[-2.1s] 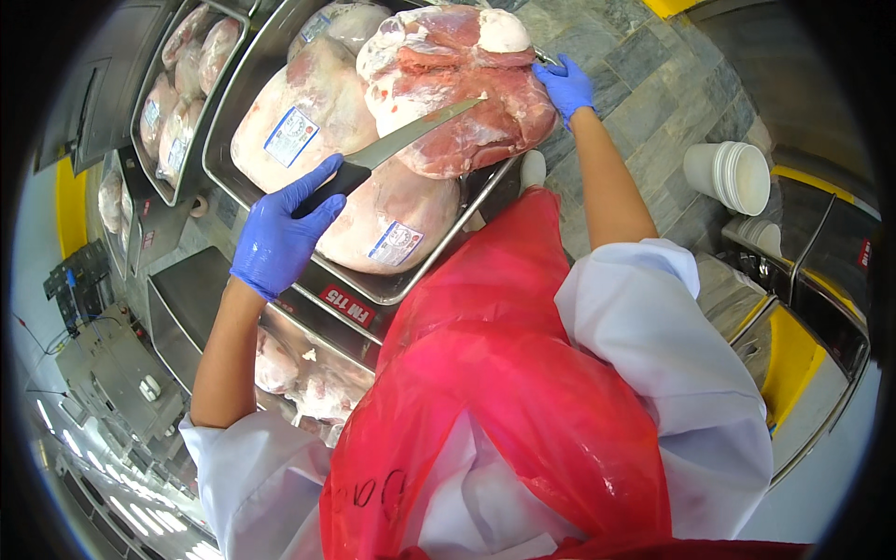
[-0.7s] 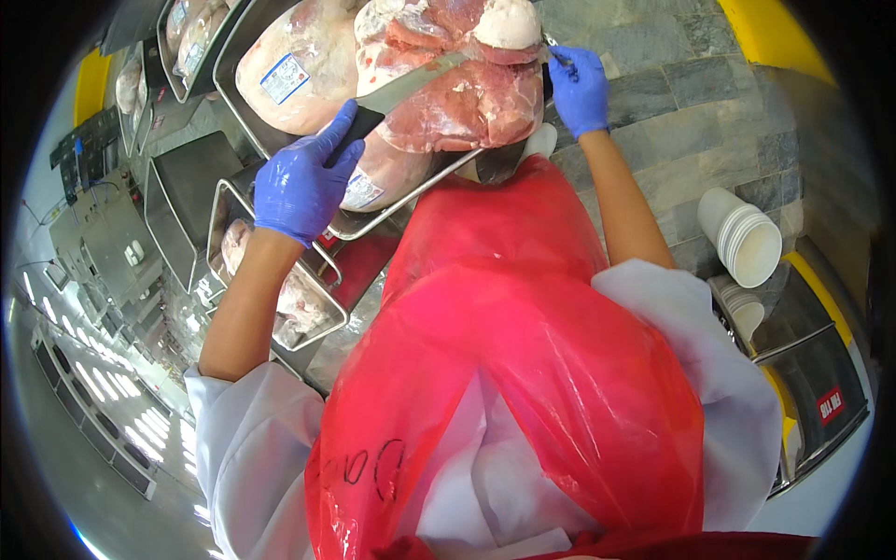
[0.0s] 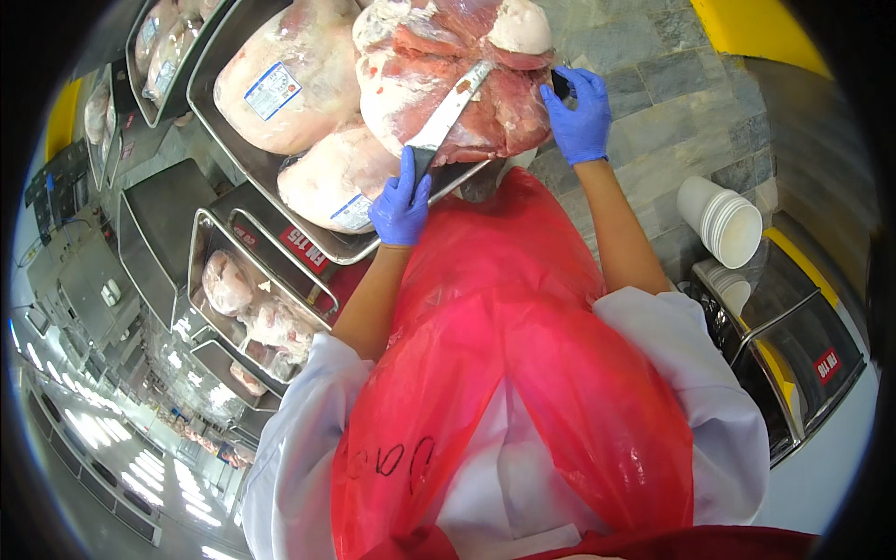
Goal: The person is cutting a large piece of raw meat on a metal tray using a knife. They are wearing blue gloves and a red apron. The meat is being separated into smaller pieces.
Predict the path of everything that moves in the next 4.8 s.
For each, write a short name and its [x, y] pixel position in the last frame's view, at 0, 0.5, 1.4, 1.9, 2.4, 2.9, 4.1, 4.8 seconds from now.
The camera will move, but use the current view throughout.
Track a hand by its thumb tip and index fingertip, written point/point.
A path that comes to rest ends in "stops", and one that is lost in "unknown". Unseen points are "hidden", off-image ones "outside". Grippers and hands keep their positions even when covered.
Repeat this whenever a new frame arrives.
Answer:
black-handled butcher knife: [440, 126] [362, 97] [482, 34] [422, 34] [402, 52] [397, 44] [399, 44] [396, 35]
left hand: [428, 179]/[406, 148] [325, 151]/[325, 102] [403, 55]/[466, 19] [359, 65]/[404, 16] [345, 76]/[367, 36] [346, 76]/[366, 35] [343, 69]/[366, 31] [339, 63]/[347, 30]
right hand: [541, 88]/[557, 69] [508, 68]/[552, 35] [528, 84]/[539, 78] [519, 79]/[542, 58] [543, 74]/[548, 49] [538, 64]/[544, 44] [548, 73]/[549, 49] [549, 62]/[540, 38]

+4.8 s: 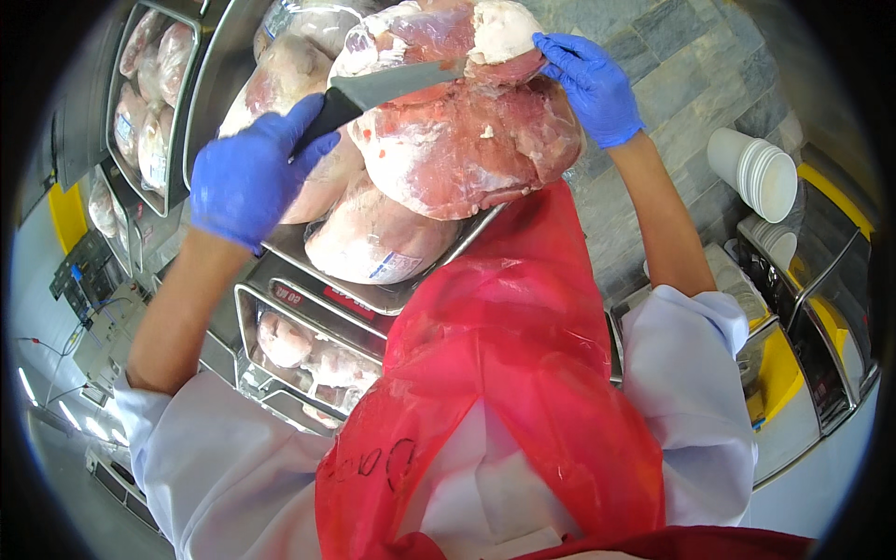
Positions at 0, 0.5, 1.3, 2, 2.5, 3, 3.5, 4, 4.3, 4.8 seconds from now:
black-handled butcher knife: [372, 90] [437, 101] [423, 65] [399, 162] [411, 134] [412, 129] [422, 145] [398, 141] [457, 129] [392, 143]
left hand: [322, 143]/[316, 101] [402, 145]/[384, 119] [389, 94]/[358, 64] [375, 227]/[340, 213] [404, 190]/[363, 173] [403, 197]/[359, 171] [414, 199]/[383, 180] [384, 201]/[343, 169] [447, 176]/[417, 154] [377, 227]/[349, 186]
right hand: [553, 66]/[534, 42] [552, 65]/[543, 45] [555, 107]/[579, 83] [532, 59]/[538, 51] [547, 65]/[546, 60] [552, 83]/[552, 78] [556, 88]/[557, 85] [558, 84]/[557, 80] [559, 109]/[562, 96] [535, 111]/[563, 82]

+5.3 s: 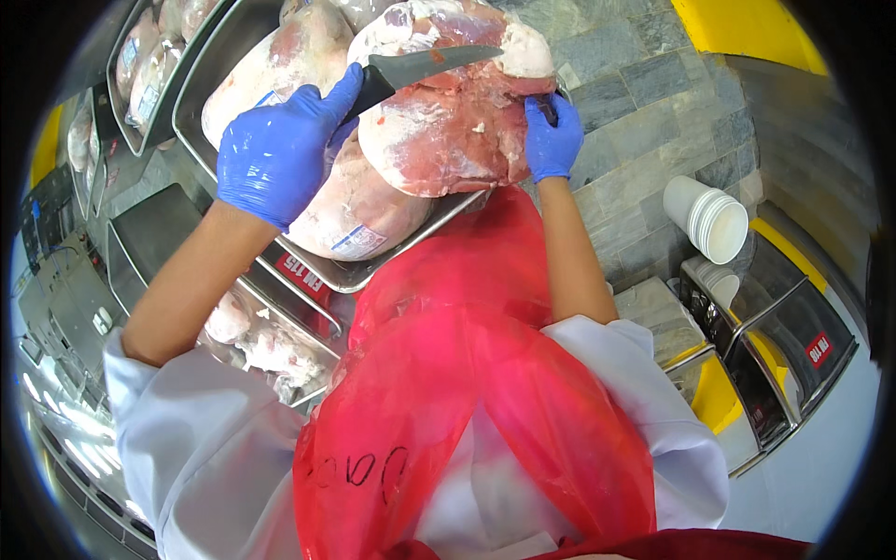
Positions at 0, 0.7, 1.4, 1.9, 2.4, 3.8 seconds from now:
black-handled butcher knife: [403, 70] [438, 20] [395, 46] [387, 31] [442, 29] [418, 61]
left hand: [345, 118]/[371, 65] [360, 45]/outside [343, 71]/[349, 39] [325, 65]/[331, 25] [381, 51]/[401, 12] [368, 89]/[352, 56]
right hand: [526, 95]/[543, 90] [527, 112]/[532, 112] [542, 111]/[544, 111] [554, 107]/[552, 108] [551, 105]/[549, 107] [529, 92]/[545, 83]

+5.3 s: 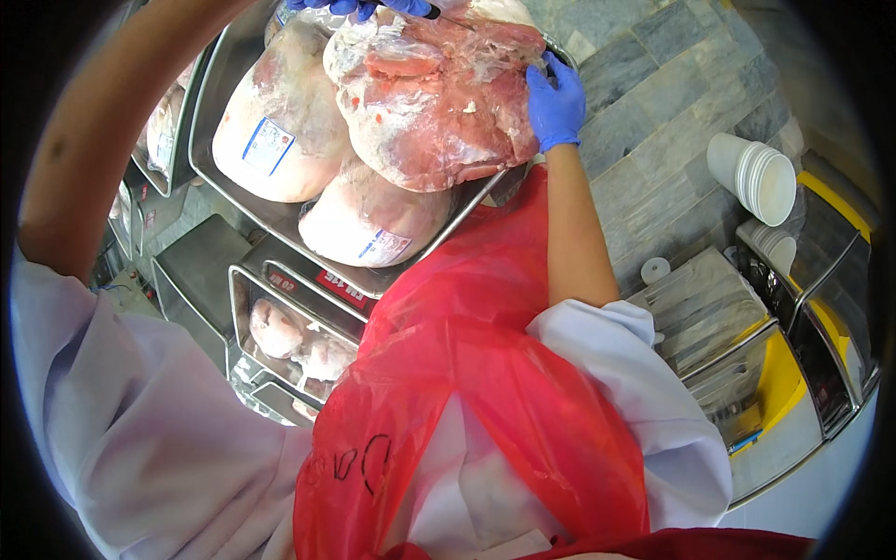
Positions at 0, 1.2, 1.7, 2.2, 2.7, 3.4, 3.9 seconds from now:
black-handled butcher knife: [428, 13] [360, 149] [381, 127] [381, 136] [381, 128] [439, 135] [370, 165]
left hand: [435, 12]/[358, 17] [336, 198]/[326, 218] [349, 173]/[319, 192] [352, 184]/[322, 196] [358, 182]/[319, 178] [441, 194]/[413, 194] [359, 232]/[339, 195]
right hand: [525, 67]/[542, 56] [528, 51]/[533, 47] [543, 53]/[551, 44] [526, 46]/[531, 43] [533, 44]/[528, 45] [538, 57]/[538, 55] [545, 53]/[542, 52]

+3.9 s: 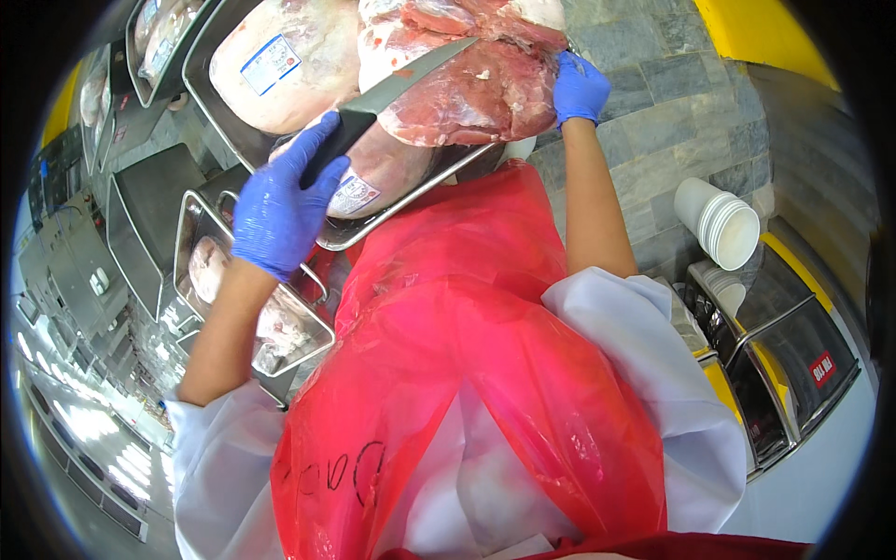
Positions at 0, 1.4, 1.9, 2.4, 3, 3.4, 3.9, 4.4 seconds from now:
black-handled butcher knife: [378, 97] [405, 62] [427, 77] [422, 112] [448, 95] [385, 86] [401, 94] [433, 104]
left hand: [346, 159]/[336, 118] [374, 119]/[372, 68] [413, 146]/[402, 91] [406, 183]/[395, 139] [440, 161]/[426, 120] [360, 146]/[357, 100] [385, 156]/[377, 110] [426, 158]/[413, 120]
right hand: [562, 55]/[558, 54] [550, 49]/[545, 60] [553, 55]/[545, 66] [560, 50]/[553, 59] [563, 49]/[555, 54] [562, 49]/[553, 51] [562, 52]/[554, 56] [568, 52]/[564, 60]

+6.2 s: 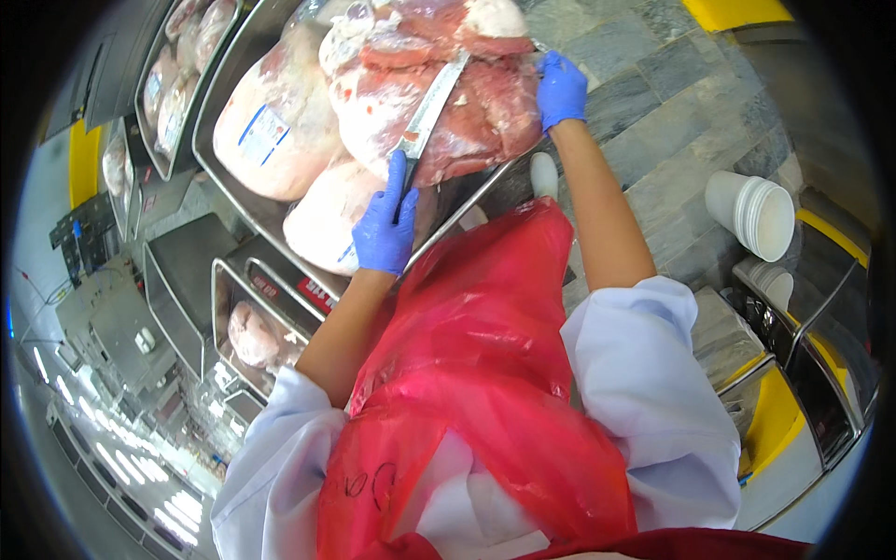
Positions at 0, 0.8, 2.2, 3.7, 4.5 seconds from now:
black-handled butcher knife: [423, 126] [411, 159] [416, 155] [351, 168] [434, 111]
left hand: [413, 197]/[396, 157] [412, 233]/[382, 195] [415, 227]/[387, 199] [344, 240]/[327, 207] [423, 203]/[402, 173]
right hand: [547, 51]/[539, 62] [528, 62]/[526, 60] [502, 85]/[524, 69] [474, 98]/[477, 107] [650, 126]/[695, 84]

